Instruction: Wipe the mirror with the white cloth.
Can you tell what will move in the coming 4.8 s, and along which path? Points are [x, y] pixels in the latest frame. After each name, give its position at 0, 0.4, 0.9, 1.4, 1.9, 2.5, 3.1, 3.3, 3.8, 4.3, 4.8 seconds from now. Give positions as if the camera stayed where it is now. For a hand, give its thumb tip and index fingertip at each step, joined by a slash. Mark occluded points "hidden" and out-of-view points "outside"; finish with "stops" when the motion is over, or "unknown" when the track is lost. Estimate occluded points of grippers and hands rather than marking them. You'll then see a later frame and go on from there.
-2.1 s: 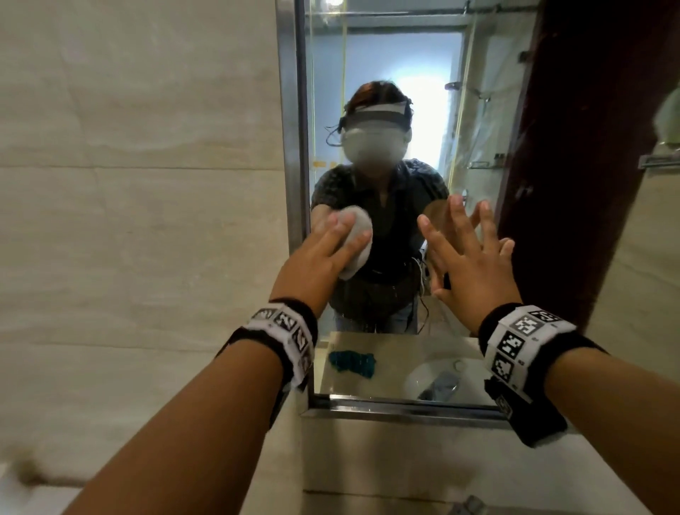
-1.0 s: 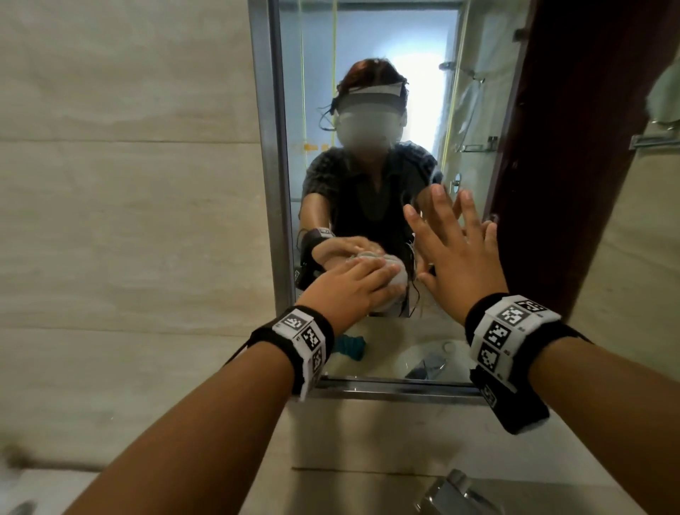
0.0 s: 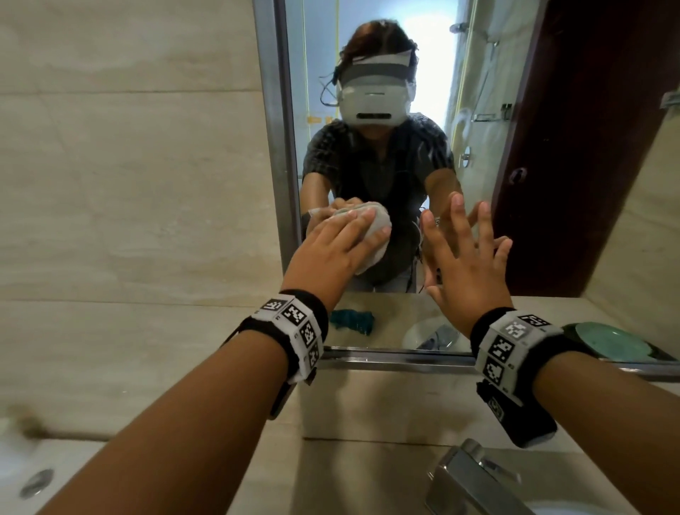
white cloth with green edge: [365, 234] [362, 292] [338, 261] [345, 300] [378, 338] [378, 332] [458, 268] [437, 331] [472, 181] [531, 164] outside
left hand: [345, 273]/[377, 228] [326, 344]/[369, 303] [317, 308]/[346, 259] [329, 343]/[356, 298] [355, 373]/[392, 343] [365, 361]/[392, 336] [441, 304]/[467, 272] [408, 367]/[447, 337] [466, 200]/[481, 175] [509, 201]/[554, 156] outside
right hand: [425, 289]/[429, 213] [422, 292]/[428, 216] [422, 307]/[413, 250] [421, 332]/[404, 273] [420, 328]/[406, 279] [465, 307]/[442, 270] [487, 301]/[495, 236] [491, 300]/[496, 242] [525, 221]/[527, 150] [539, 193]/[581, 87] [585, 158]/[630, 24]

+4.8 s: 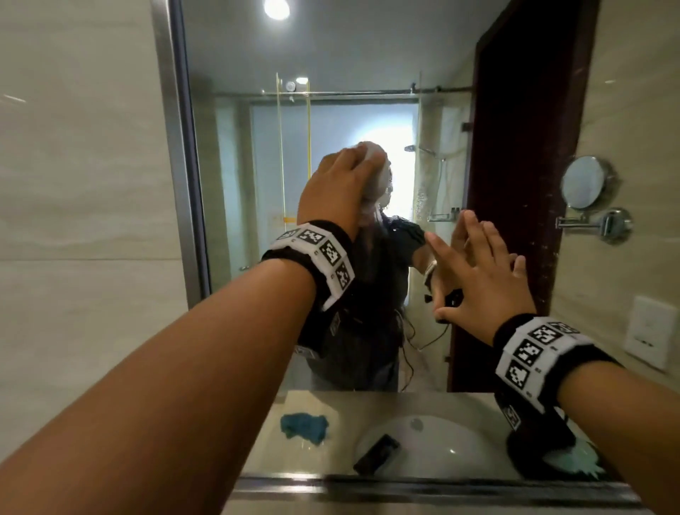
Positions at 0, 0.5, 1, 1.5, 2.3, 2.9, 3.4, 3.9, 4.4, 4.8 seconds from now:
white cloth with green edge: [369, 170] [405, 294] [377, 377] outside outside outside outside outside outside outside
left hand: [361, 199]/[382, 149] [396, 322]/[424, 288] [366, 401]/[389, 353] outside/[446, 494] outside outside outside outside/[676, 495] outside outside
right hand: [432, 310]/[433, 229] [437, 318]/[440, 254] [430, 412]/[425, 344] outside/[475, 498] outside outside outside outside outside outside

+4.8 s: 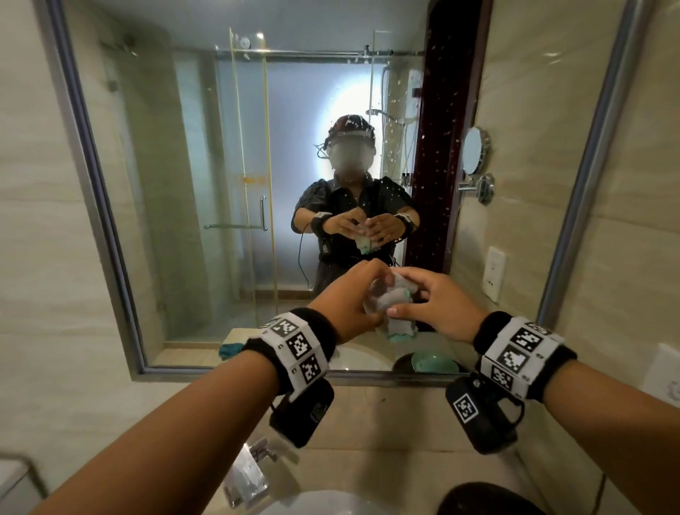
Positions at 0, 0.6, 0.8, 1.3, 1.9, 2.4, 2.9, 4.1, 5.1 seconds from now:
white cloth with green edge: [394, 305] [397, 88] [370, 50] [338, 102] [333, 95] [321, 98] [358, 64] [381, 62] [319, 170]
left hand: [391, 311]/[391, 278] [334, 159]/[313, 75] [328, 136]/[303, 44] [319, 153]/[298, 51] [320, 152]/[298, 50] [320, 152]/[298, 49] [320, 154]/[299, 50] [319, 154]/[300, 50] [313, 199]/[288, 110]
right hand: [384, 311]/[380, 268] [401, 85]/[399, 65] [374, 43]/[368, 16] [343, 116]/[326, 102] [335, 106]/[321, 94] [333, 108]/[314, 94] [367, 70]/[352, 60] [390, 67]/[379, 44] [330, 185]/[311, 173]

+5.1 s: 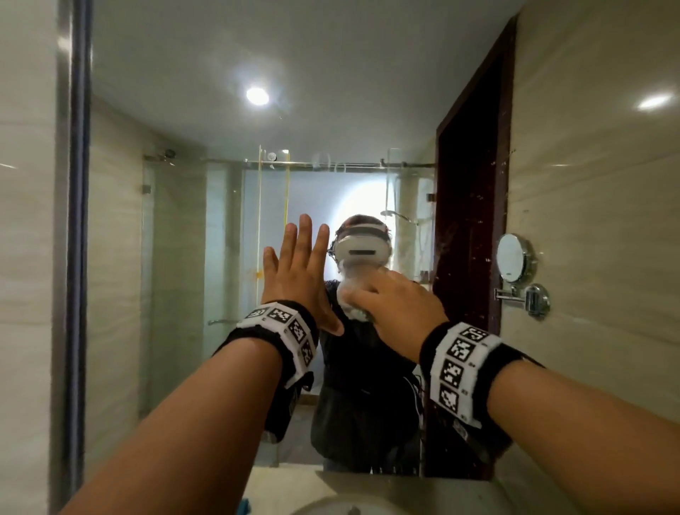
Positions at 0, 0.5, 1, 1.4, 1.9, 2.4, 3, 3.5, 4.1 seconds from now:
white cloth with green edge: [358, 294] [359, 265] [378, 256] [404, 238] [405, 271] [403, 371] [382, 400] [346, 318] [378, 358]
left hand: [346, 328]/[321, 222] [346, 330]/[322, 224] [344, 331]/[323, 224] [345, 332]/[323, 224] [346, 333]/[323, 223] [350, 338]/[326, 235] [346, 423]/[325, 324] [349, 427]/[323, 325] [342, 430]/[327, 334]
right hand: [373, 314]/[347, 298] [369, 295]/[357, 262] [378, 282]/[376, 246] [417, 253]/[400, 224] [414, 281]/[401, 259] [411, 399]/[388, 367] [395, 435]/[371, 402] [350, 327]/[338, 312] [387, 375]/[371, 350]

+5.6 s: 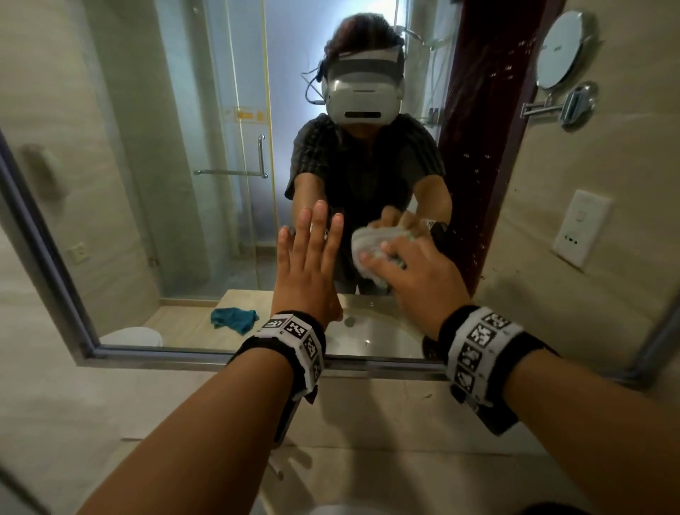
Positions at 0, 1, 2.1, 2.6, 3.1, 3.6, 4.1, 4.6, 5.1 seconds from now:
white cloth with green edge: [377, 253] [368, 354] [470, 32] outside outside outside outside outside outside
left hand: [350, 310]/[328, 215] [329, 339]/[330, 272] [395, 125]/outside [401, 124]/outside outside outside outside outside outside
right hand: [382, 287]/[371, 255] [380, 372]/[361, 357] [479, 79]/[466, 20] outside outside outside outside outside outside

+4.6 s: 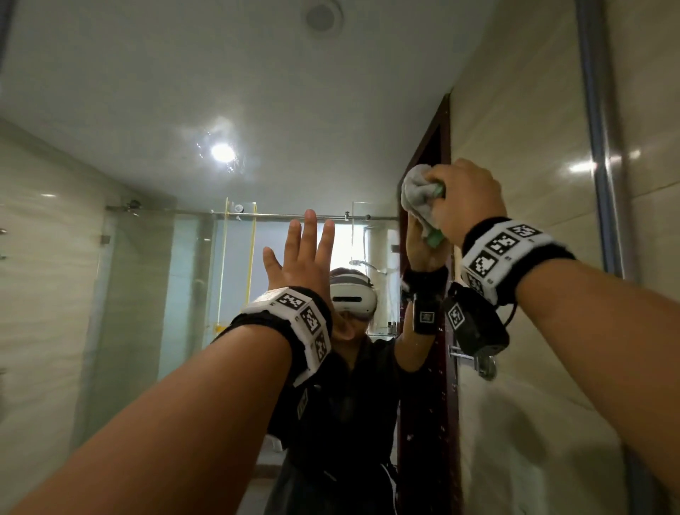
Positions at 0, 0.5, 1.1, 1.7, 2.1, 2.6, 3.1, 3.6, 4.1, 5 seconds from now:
white cloth with green edge: [422, 198] [404, 256] [376, 329] [438, 255] [425, 242] [396, 366] [408, 370] [406, 333] [399, 375] [411, 421]
left hand: [352, 330]/[324, 220] [351, 330]/[325, 220] [356, 334]/[324, 221] [355, 338]/[326, 221] [355, 336]/[326, 222] [383, 359]/[352, 242] [391, 425]/[366, 303] [366, 476]/[341, 349] [361, 491]/[339, 362] outside/[337, 439]
right hand: [431, 197]/[422, 179] [421, 257]/[404, 235] [392, 362]/[369, 325] [436, 265]/[437, 236] [435, 244]/[423, 221] [420, 390]/[388, 365] [428, 399]/[408, 365] [416, 346]/[402, 320] [420, 392]/[391, 362] [425, 449]/[406, 408]

